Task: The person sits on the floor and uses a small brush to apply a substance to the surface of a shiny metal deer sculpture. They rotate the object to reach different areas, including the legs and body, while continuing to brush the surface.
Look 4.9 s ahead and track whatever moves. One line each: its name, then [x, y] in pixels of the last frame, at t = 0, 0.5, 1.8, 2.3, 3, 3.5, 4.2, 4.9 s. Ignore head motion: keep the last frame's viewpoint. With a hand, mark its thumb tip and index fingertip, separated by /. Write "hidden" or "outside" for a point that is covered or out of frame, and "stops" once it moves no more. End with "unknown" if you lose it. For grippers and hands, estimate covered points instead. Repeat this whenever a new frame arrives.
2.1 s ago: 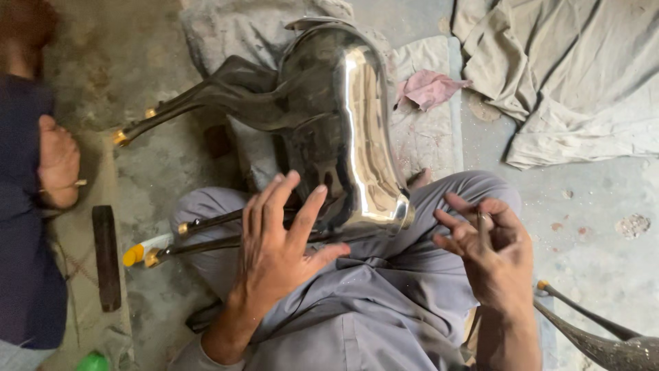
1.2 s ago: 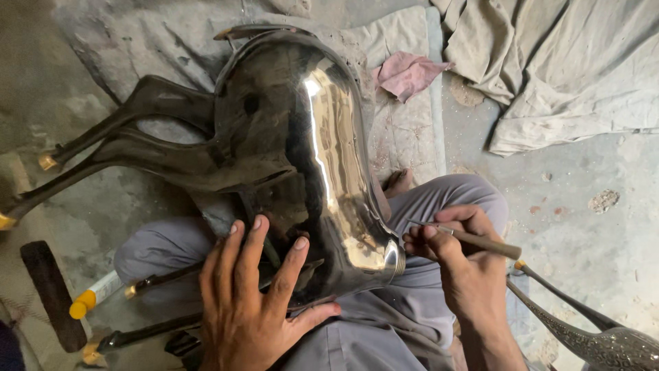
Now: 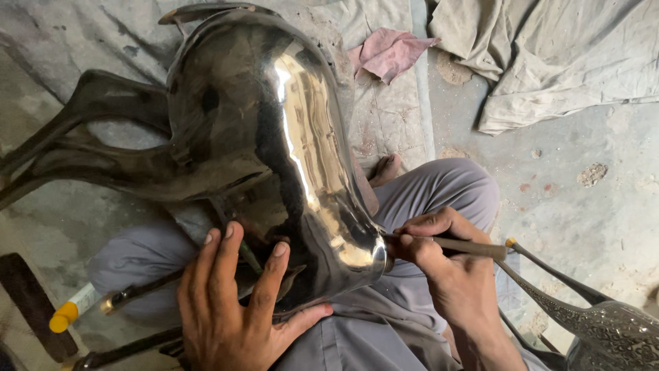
shiny dark metal deer sculpture with gold hooves: [270, 163] [266, 168] [253, 207] [261, 220] [263, 224] [251, 211] [251, 205] [243, 224]
small brush with brown handle: [449, 244] [450, 270] [418, 346] [405, 352] [434, 329] [427, 239] [430, 258] [420, 301]
left hand: [333, 315]/[281, 245] [326, 322]/[276, 250] [315, 345]/[258, 281] [318, 348]/[264, 289] [317, 347]/[263, 288] [313, 343]/[257, 280] [313, 341]/[256, 277] [309, 347]/[251, 289]
right hand: [413, 239]/[412, 238] [409, 258]/[411, 257] [387, 319]/[393, 319] [374, 320]/[383, 323] [395, 305]/[401, 299] [398, 237]/[397, 231] [398, 251]/[398, 249] [382, 298]/[385, 287]

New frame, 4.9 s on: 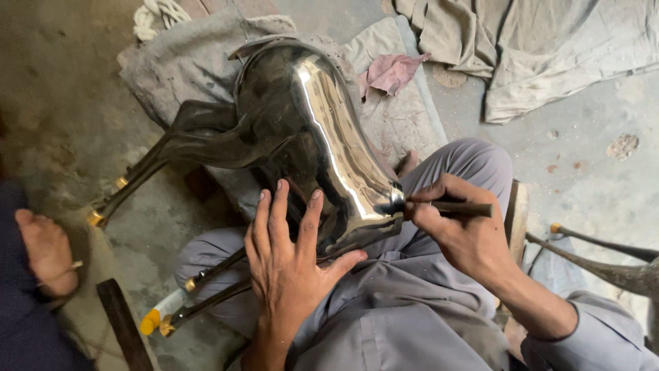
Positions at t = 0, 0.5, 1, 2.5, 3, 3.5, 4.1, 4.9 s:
shiny dark metal deer sculpture with gold hooves: [307, 149] [308, 154] [313, 158] [286, 266] [214, 253] [206, 245] [186, 213] [176, 193]
small brush with brown handle: [448, 207] [443, 233] [435, 263] [548, 217] outside outside hidden [648, 258]
left hand: [364, 253]/[316, 191] [362, 257]/[315, 193] [364, 256]/[316, 193] [311, 321]/[209, 239] [301, 291]/[158, 222] [300, 290]/[148, 209] [286, 268]/[118, 143] [272, 254]/[103, 116]
right hand: [416, 210]/[418, 205] [415, 228]/[417, 221] [408, 250]/[413, 244] [500, 204]/[508, 155] [535, 290]/[582, 241] [462, 215]/[502, 214] [467, 237]/[509, 198] [416, 199]/[481, 209]

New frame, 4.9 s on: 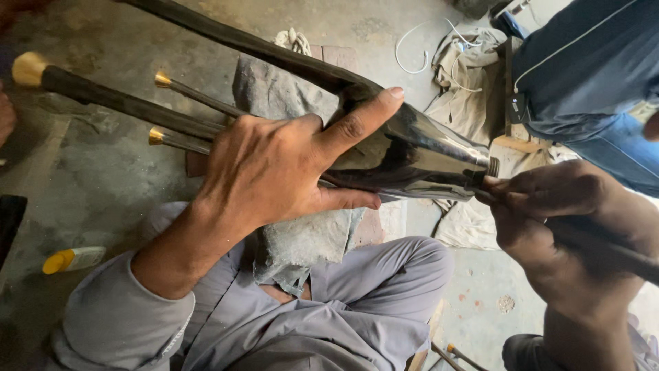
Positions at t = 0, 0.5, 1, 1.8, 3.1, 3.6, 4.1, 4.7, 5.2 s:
shiny dark metal deer sculpture with gold hooves: [360, 149] [357, 168] [360, 166] [361, 146] [347, 190] stops
small brush with brown handle: [577, 233] [589, 219] [582, 242] [552, 256] [486, 217] [458, 177] [463, 174] [458, 191] [449, 208]
left hand: [368, 215]/[386, 101] [374, 237]/[388, 129] [375, 230]/[391, 123] [366, 210]/[383, 95] [410, 130]/[393, 124] [398, 133]/[380, 127] [398, 129]/[383, 123] [391, 131]/[377, 121] [390, 132]/[378, 126]
right hand: [500, 201]/[522, 214] [516, 200]/[528, 195] [512, 223]/[526, 221] [482, 208]/[501, 222] [469, 205]/[473, 202] [442, 169]/[443, 169] [442, 167]/[444, 171] [439, 181]/[442, 183] [431, 193]/[433, 196]

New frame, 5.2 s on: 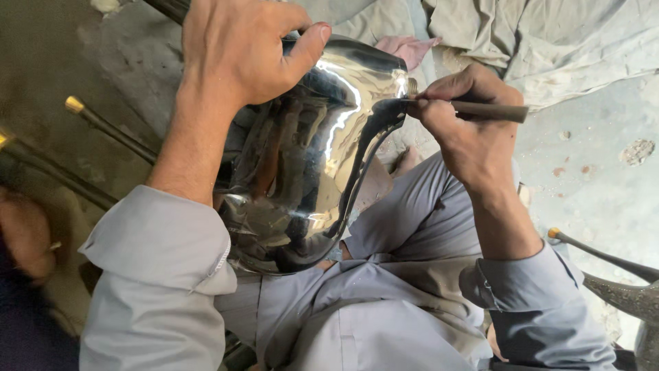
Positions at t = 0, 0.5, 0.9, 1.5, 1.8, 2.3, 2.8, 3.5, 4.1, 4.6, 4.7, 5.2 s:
shiny dark metal deer sculpture with gold hooves: [297, 155] [301, 154] [297, 160] [303, 163] [302, 162] [298, 218] [333, 230] [327, 221] [310, 215] [297, 210] [295, 210] [301, 209]
small brush with brown handle: [470, 108] [463, 135] [494, 161] [473, 74] [431, 59] [424, 126] [455, 201] [453, 207] [451, 197] [441, 215] [440, 217] [456, 184]
left hand: [314, 33]/[296, 30] [313, 35]/[298, 32] [329, 58]/[323, 26] [285, 284]/[252, 277] [272, 270]/[237, 251] [200, 343]/[167, 344] outside/[169, 338] [243, 348]/[164, 326] [240, 365]/[151, 341] outside/[122, 341] [216, 368]/[123, 339] [225, 364]/[142, 338]
right hand: [430, 97]/[434, 98] [429, 119]/[434, 125] [460, 146]/[469, 145] [439, 62]/[447, 63] [397, 51]/[403, 51] [399, 126]/[401, 122] [429, 190]/[434, 187] [430, 197]/[432, 197] [430, 186]/[432, 185] [419, 200]/[424, 204] [418, 201]/[424, 206] [430, 175]/[429, 172]

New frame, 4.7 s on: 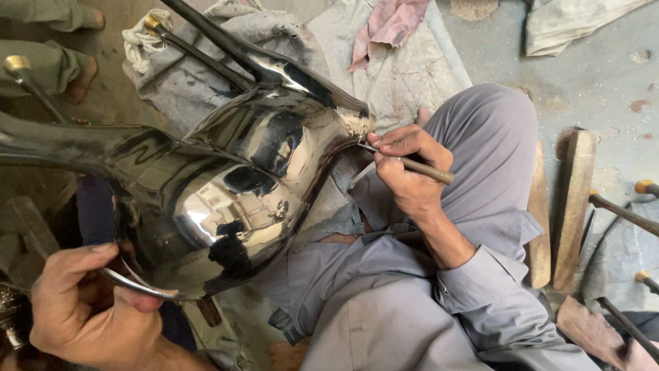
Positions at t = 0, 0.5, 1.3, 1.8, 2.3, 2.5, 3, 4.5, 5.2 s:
shiny dark metal deer sculpture with gold hooves: [245, 167] [251, 166] [252, 165] [258, 164] [282, 179] [279, 181] [242, 167] [225, 180] [235, 178]
small brush with brown handle: [408, 163] [417, 125] [413, 143] [409, 160] [408, 101] [395, 93] [380, 75] [370, 123] [375, 164]
left hand: [166, 283]/[110, 260] [176, 282]/[125, 262] [196, 283]/[132, 264] [161, 274]/[140, 266] [232, 268]/[226, 256] [216, 274]/[192, 256] [270, 201]/[219, 155] [264, 209]/[215, 163] [268, 209]/[216, 164]
right hand: [382, 150]/[387, 153] [385, 120]/[386, 118] [386, 138]/[389, 137] [379, 153]/[384, 153] [373, 101]/[378, 99] [362, 96]/[366, 92] [351, 77]/[359, 80] [340, 122]/[346, 122] [347, 155]/[354, 153]

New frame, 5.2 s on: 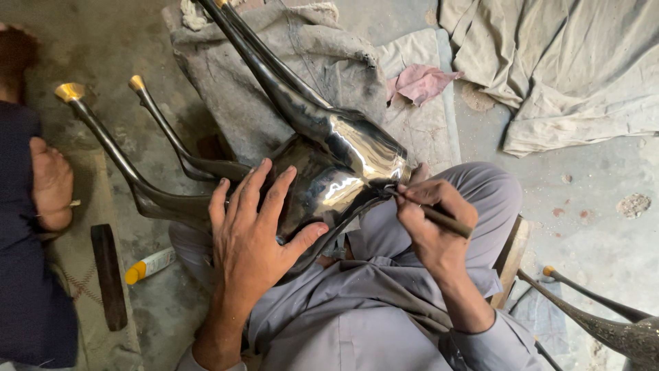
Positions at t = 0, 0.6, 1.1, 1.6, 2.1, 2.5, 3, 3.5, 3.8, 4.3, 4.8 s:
shiny dark metal deer sculpture with gold hooves: [314, 191] [295, 204] [290, 208] [243, 214] [258, 200] [268, 189] [273, 183] [270, 179] [267, 183] [266, 190] [266, 192]
small brush with brown handle: [432, 214] [422, 151] [443, 141] [465, 131] [486, 121] [490, 83] [493, 78] [477, 99] [458, 120] [431, 156] [411, 194]
left hand: [325, 227]/[288, 169] [207, 257]/[164, 249] [219, 260]/[243, 246] [129, 131]/[140, 118] [284, 94]/[256, 40] [313, 161]/[300, 134] [323, 168]/[324, 152] [319, 177]/[343, 140] [320, 176]/[334, 148] [319, 177]/[334, 155] [322, 175]/[327, 164]
right hand: [407, 199]/[415, 199] [405, 126]/[401, 114] [288, 96]/[296, 85] [360, 155]/[360, 158] [472, 102]/[469, 82] [462, 64]/[471, 59] [465, 54]/[472, 59] [448, 74]/[454, 79] [432, 99]/[440, 102] [405, 136]/[411, 138] [382, 177]/[387, 179]

